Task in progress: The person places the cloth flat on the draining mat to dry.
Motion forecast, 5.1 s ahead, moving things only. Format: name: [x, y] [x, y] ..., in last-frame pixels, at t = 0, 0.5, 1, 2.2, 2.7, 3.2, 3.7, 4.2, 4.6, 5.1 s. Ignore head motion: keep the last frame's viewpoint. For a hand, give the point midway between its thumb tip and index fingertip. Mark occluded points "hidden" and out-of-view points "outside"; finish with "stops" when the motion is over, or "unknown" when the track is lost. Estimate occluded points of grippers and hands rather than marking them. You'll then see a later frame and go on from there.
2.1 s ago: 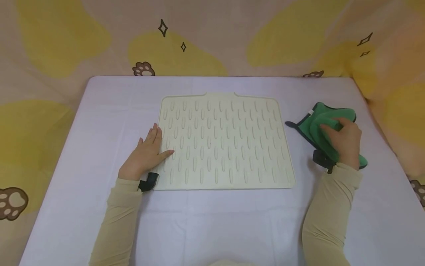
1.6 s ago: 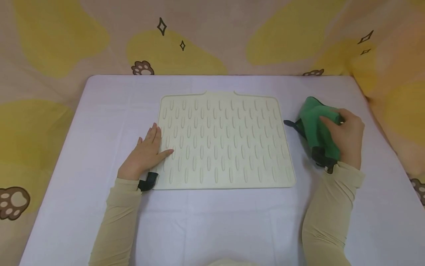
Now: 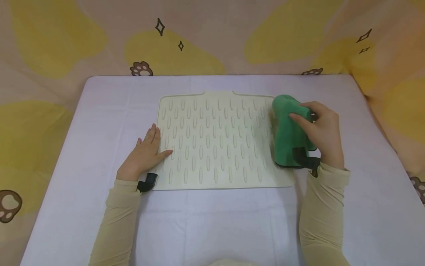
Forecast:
green cloth with black trim: [291, 132] [282, 132] [274, 134] [254, 136] [247, 136] [243, 136] [234, 144] [228, 148] stops
right hand: [293, 110] [284, 113] [275, 116] [263, 119] [260, 119] [261, 118] [246, 125] [234, 141] [229, 148] [233, 138]

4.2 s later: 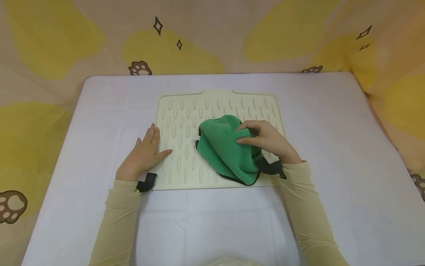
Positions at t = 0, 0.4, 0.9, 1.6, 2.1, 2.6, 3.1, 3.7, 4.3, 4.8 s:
green cloth with black trim: [228, 148] [228, 149] [229, 149] [229, 149] [229, 149] [230, 149] [232, 149] [229, 142] [227, 137] [226, 137]
right hand: [234, 140] [229, 148] [233, 137] [245, 127] [243, 126] [238, 129] [238, 130] [245, 125] [255, 119] [255, 119]

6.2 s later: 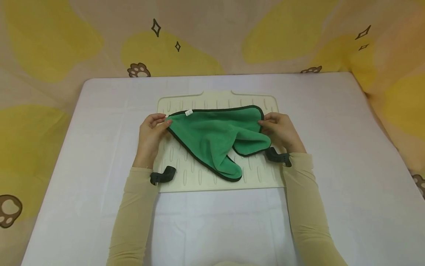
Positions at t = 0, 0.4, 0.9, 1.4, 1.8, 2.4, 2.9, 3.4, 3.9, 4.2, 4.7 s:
green cloth with black trim: [220, 137] [224, 136] [224, 136] [223, 135] [222, 134] [221, 130] stops
left hand: [166, 118] [176, 124] [181, 128] [178, 128] [175, 121] [172, 109] [171, 104] [178, 129] [186, 157] [185, 156] [177, 152]
right hand: [258, 122] [263, 120] [262, 124] [261, 123] [263, 118] [261, 111] [261, 110] [262, 123] [263, 136] [263, 143] [265, 136]

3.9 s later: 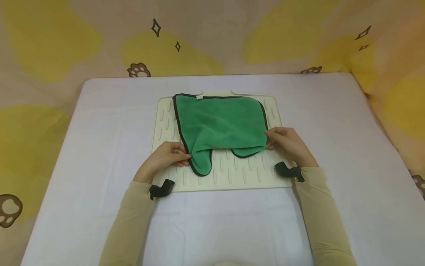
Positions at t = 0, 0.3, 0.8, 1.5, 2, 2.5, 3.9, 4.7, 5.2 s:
left hand: [186, 157] [185, 157] [177, 152] [167, 149] [171, 160] [170, 158] [168, 166] stops
right hand: [263, 136] [263, 144] [265, 136] [267, 136] [262, 150] [265, 151] [265, 154] [266, 157] [265, 158]

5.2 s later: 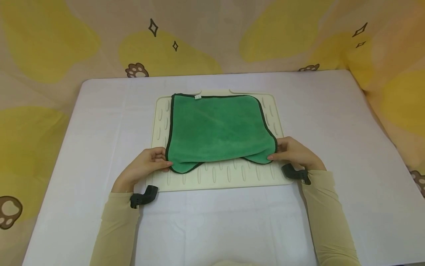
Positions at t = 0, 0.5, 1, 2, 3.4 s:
green cloth with black trim: [219, 131] [219, 132] [219, 134] [220, 138] [220, 140]
right hand: [264, 156] [266, 157] [266, 156] [269, 162] [280, 165]

